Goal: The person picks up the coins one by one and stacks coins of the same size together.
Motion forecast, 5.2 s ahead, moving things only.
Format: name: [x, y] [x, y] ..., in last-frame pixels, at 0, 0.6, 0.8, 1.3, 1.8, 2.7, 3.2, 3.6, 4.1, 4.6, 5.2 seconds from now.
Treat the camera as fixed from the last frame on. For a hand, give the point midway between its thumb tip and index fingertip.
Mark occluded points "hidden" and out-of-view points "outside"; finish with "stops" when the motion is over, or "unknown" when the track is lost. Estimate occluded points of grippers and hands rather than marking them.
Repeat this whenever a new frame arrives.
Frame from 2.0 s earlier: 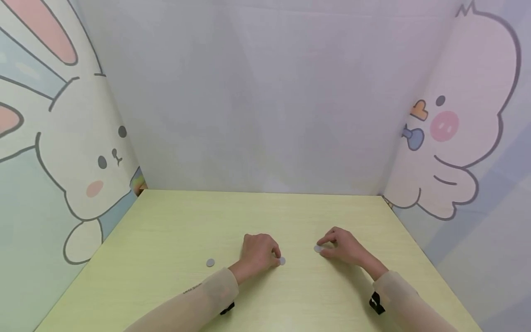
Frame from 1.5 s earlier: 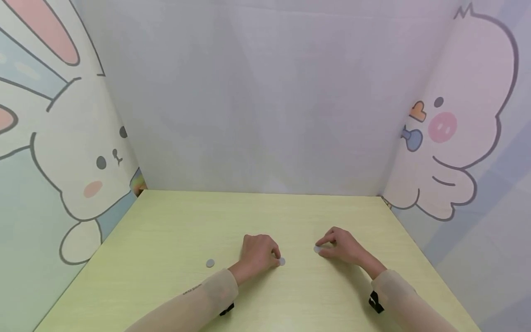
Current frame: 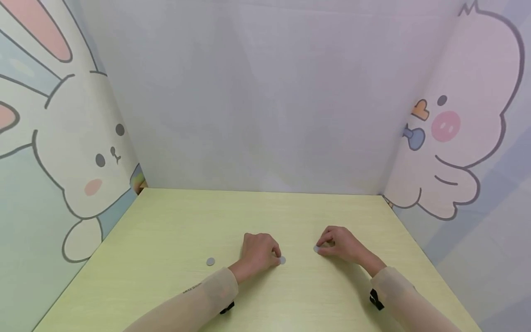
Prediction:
small silver coin: hidden [313, 248] [310, 249] [308, 250] [302, 253] [284, 255] [280, 257] stops

